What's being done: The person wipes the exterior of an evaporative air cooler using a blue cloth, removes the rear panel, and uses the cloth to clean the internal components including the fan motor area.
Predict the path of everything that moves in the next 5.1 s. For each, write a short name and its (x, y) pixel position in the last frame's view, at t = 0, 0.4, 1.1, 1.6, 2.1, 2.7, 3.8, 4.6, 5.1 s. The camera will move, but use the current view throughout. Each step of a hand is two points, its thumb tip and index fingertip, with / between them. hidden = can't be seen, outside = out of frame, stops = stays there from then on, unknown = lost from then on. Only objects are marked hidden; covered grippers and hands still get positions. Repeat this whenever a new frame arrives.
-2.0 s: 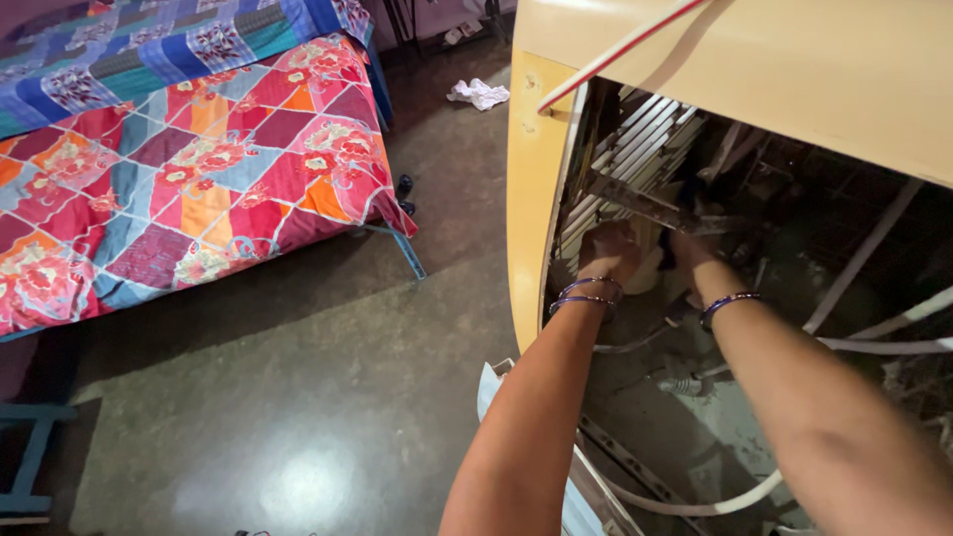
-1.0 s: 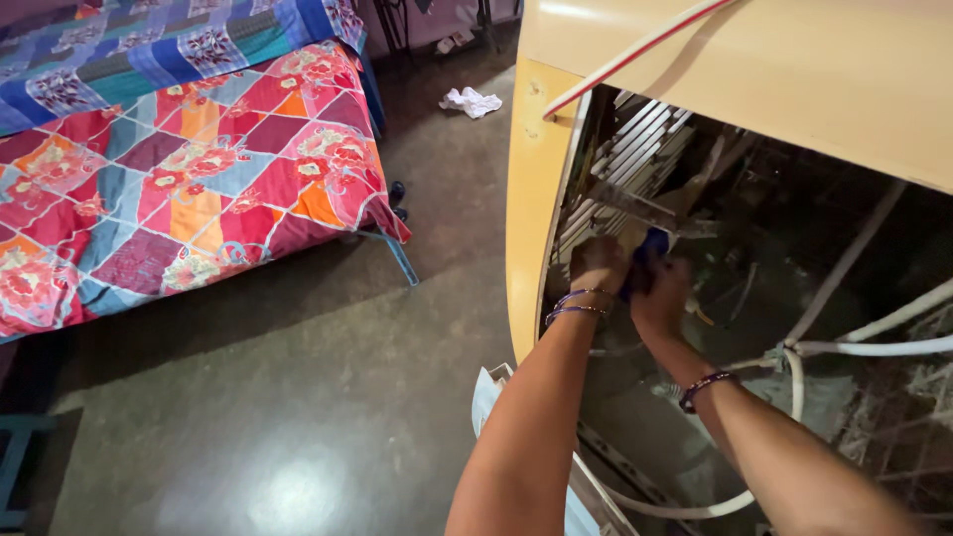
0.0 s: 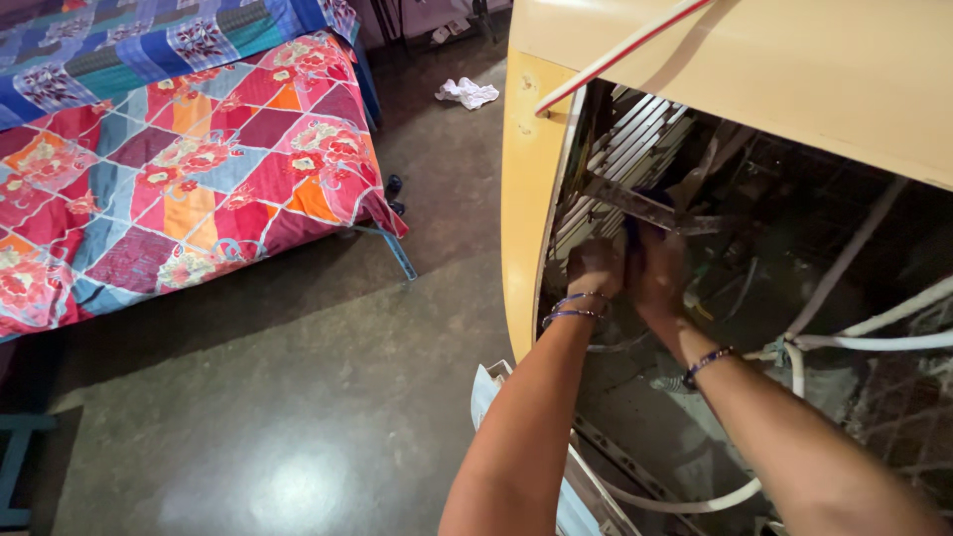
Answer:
dark blue cloth: (645, 216) (643, 240) (673, 205) (662, 214) (663, 210) (675, 200) (644, 313) (628, 298) (621, 246)
beige cooler fan blades: (643, 213) (646, 215) (639, 237) (634, 233) (633, 233) (635, 239) (644, 240) (654, 226) (653, 212)
left hand: (621, 253)/(613, 255) (617, 252)/(613, 257) (623, 256)/(619, 255) (624, 265)/(618, 262) (625, 256)/(619, 254) (622, 252)/(618, 250) (621, 265)/(611, 264) (607, 281)/(604, 263) (600, 212)/(600, 224)
right hand: (642, 240)/(638, 218) (641, 255)/(641, 229) (658, 227)/(658, 219) (644, 249)/(650, 242) (640, 250)/(647, 240) (649, 233)/(658, 235) (642, 289)/(640, 291) (607, 224)/(614, 231) (628, 198)/(625, 215)

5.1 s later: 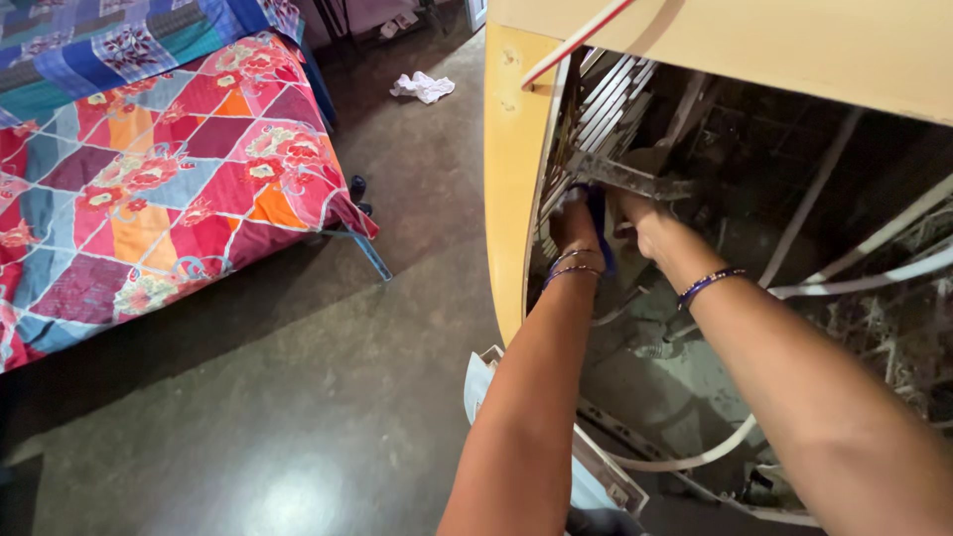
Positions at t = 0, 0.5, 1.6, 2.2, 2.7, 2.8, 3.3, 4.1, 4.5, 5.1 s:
dark blue cloth: (599, 223) (602, 243) (585, 222) (653, 265) (647, 259) (646, 261) (640, 270) (624, 228) (633, 201) (631, 217)
beige cooler fan blades: (631, 186) (634, 184) (631, 197) (648, 191) (648, 191) (644, 193) (639, 204) (633, 200) (631, 201) (638, 183)
left hand: (576, 190)/(576, 203) (602, 164)/(616, 166) (575, 224)/(574, 215) (660, 264)/(640, 222) (629, 217)/(608, 185) (623, 236)/(607, 204) (620, 233)/(596, 183) (605, 231)/(608, 217) (598, 230)/(604, 205) (603, 222)/(606, 198)
right hand: (608, 173)/(605, 190) (614, 192)/(613, 205) (611, 200)/(611, 201) (644, 208)/(618, 224) (646, 219)/(632, 226) (654, 225)/(640, 230) (641, 241)/(632, 243) (628, 199)/(647, 189) (634, 215)/(647, 196) (636, 227)/(645, 204)

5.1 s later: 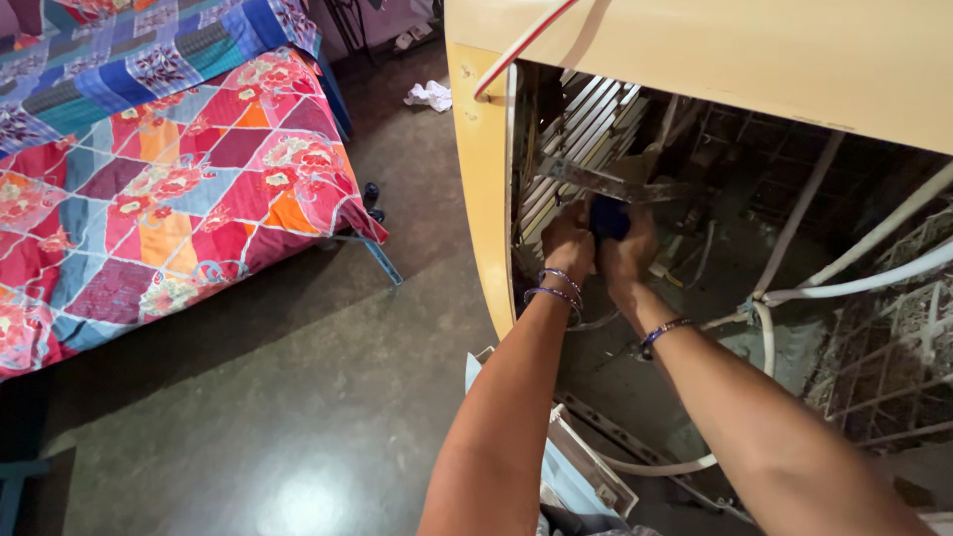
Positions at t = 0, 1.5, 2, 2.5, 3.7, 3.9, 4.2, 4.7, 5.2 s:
dark blue cloth: (609, 219) (621, 201) (632, 186) (635, 184) (614, 185) (631, 184) (611, 182) stops
beige cooler fan blades: (614, 186) (617, 195) (612, 206) (607, 211) (614, 194) (609, 212) (615, 187) (609, 190) (599, 207)
left hand: (583, 225)/(586, 201) (594, 231)/(591, 218) (596, 227)/(595, 218) (594, 223)/(595, 218) (592, 217)/(593, 213) (606, 231)/(594, 220) (595, 231)/(593, 223) (597, 237)/(589, 210) (589, 224)/(588, 226)
right hand: (615, 228)/(622, 206) (614, 223)/(624, 199) (631, 198)/(639, 186) (617, 193)/(636, 175) (605, 239)/(602, 209) (620, 229)/(625, 214) (605, 234)/(598, 199) (614, 230)/(597, 194) (609, 186)/(596, 184)

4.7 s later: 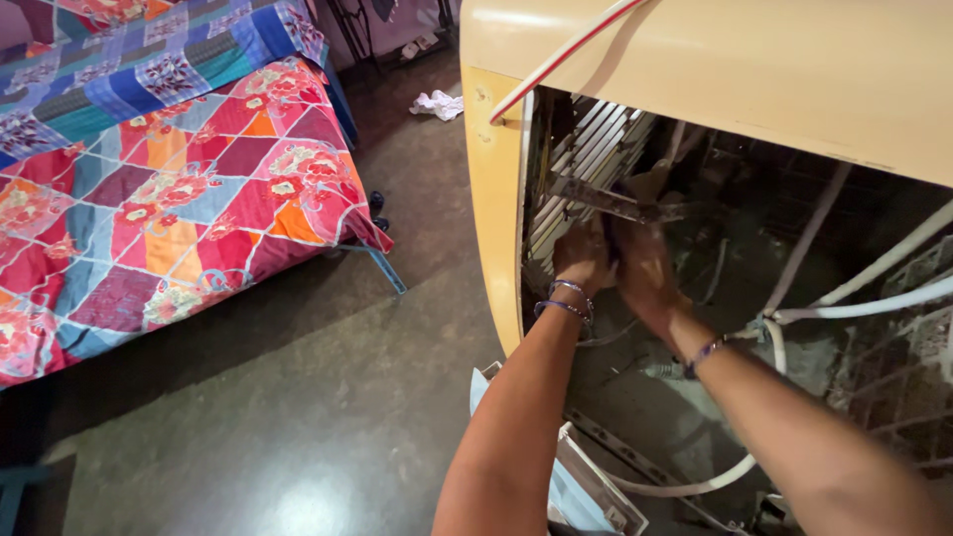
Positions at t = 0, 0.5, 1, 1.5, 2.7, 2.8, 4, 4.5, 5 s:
dark blue cloth: (619, 197) (618, 191) (632, 190) (613, 259) (612, 264) (612, 251) (610, 224) (623, 286) (610, 292)
beige cooler fan blades: (618, 203) (608, 219) (607, 224) (620, 208) (618, 209) (618, 205) (623, 200) (621, 210) (620, 213)
left hand: (605, 250)/(597, 222) (597, 236)/(596, 237) (602, 250)/(595, 243) (592, 242)/(593, 236) (588, 249)/(589, 240) (588, 248)/(589, 240) (592, 245)/(594, 239) (597, 237)/(573, 217) (593, 272)/(569, 241)
right hand: (623, 245)/(606, 209) (618, 200)/(605, 198) (618, 236)/(626, 219) (615, 245)/(619, 239) (617, 266)/(619, 248) (616, 252)/(622, 236) (607, 230)/(611, 217) (621, 255)/(628, 248) (638, 232)/(626, 257)

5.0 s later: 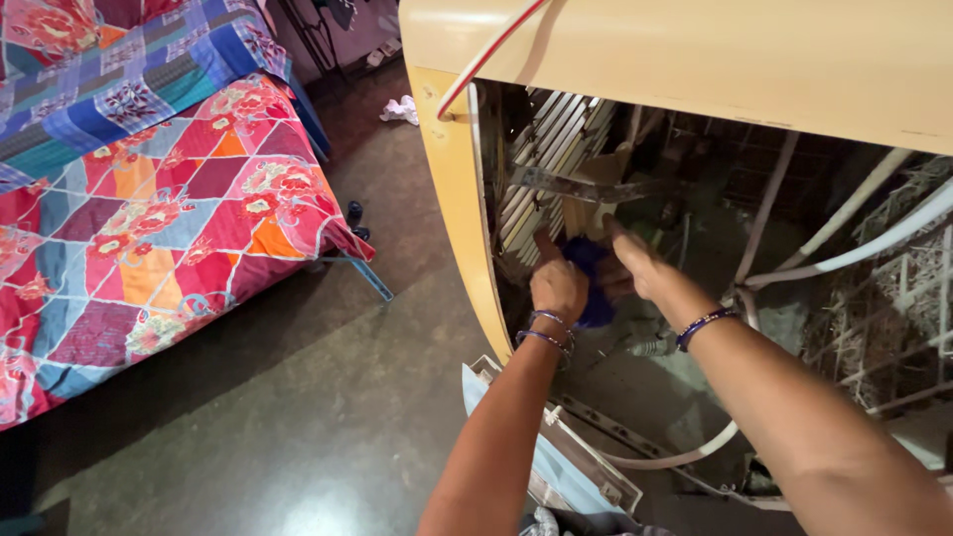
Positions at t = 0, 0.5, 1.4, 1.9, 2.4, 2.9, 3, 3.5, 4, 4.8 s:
dark blue cloth: (588, 278) (602, 233) (542, 238) (551, 240) (605, 269) (599, 267) (600, 266) (596, 241) (603, 241) (590, 271)
beige cooler fan blades: (591, 201) (600, 195) (593, 200) (603, 201) (602, 196) (591, 208) (591, 208) (575, 218) (578, 217) (583, 203)
left hand: (570, 261)/(545, 233) (612, 253)/(620, 233) (610, 233)/(620, 206) (607, 244)/(605, 205) (597, 240)/(595, 205) (576, 230)/(560, 215) (565, 233)/(548, 221) (564, 249)/(564, 229) (567, 232)/(570, 220) (571, 226)/(572, 214)
right hand: (610, 218)/(601, 244) (613, 210)/(588, 218) (605, 237)/(579, 246) (617, 220)/(581, 241) (621, 206)/(588, 222) (609, 239)/(601, 241) (617, 240)/(613, 239) (597, 215)/(607, 206) (595, 204)/(608, 189) (597, 207)/(594, 212)

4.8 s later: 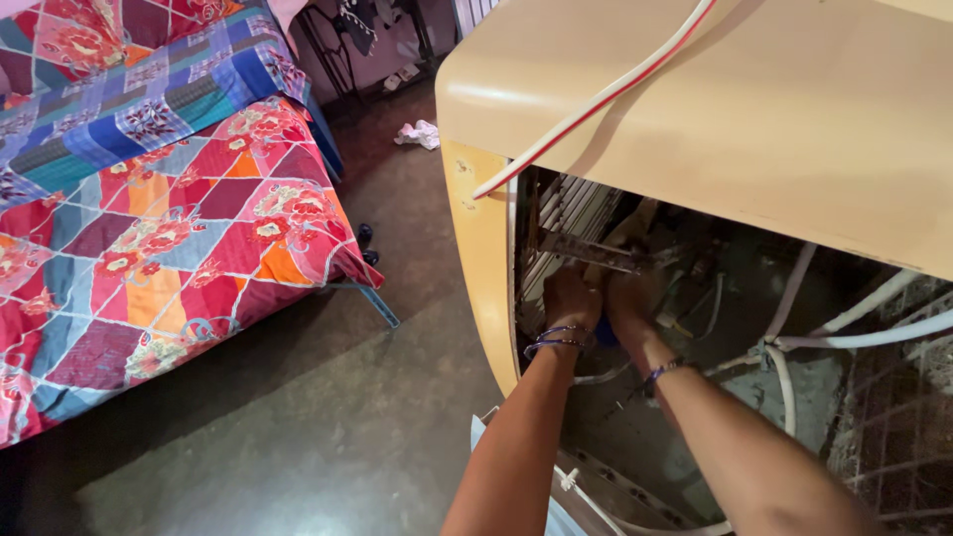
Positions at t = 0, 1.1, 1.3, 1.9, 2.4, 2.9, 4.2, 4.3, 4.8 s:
dark blue cloth: (608, 320) (607, 329) (620, 290) (618, 298) (623, 296) (613, 339) (640, 323) (635, 314) (617, 305)
beige cooler fan blades: (605, 253) (616, 246) (608, 259) (611, 260) (606, 261) (619, 252) (634, 240) (633, 240) (600, 272)
left hand: (591, 276)/(592, 262) (590, 275)/(589, 270) (589, 272)/(588, 273) (590, 274)/(589, 274) (590, 275)/(591, 275) (593, 276)/(591, 271) (605, 275)/(597, 270) (601, 281)/(600, 268) (587, 303)/(589, 291)
right hand: (618, 253)/(614, 256) (610, 272)/(607, 252) (618, 246)/(629, 222) (618, 246)/(629, 227) (622, 240)/(627, 210) (604, 283)/(609, 284) (661, 279)/(676, 271) (649, 280)/(658, 270) (629, 268)/(635, 252)

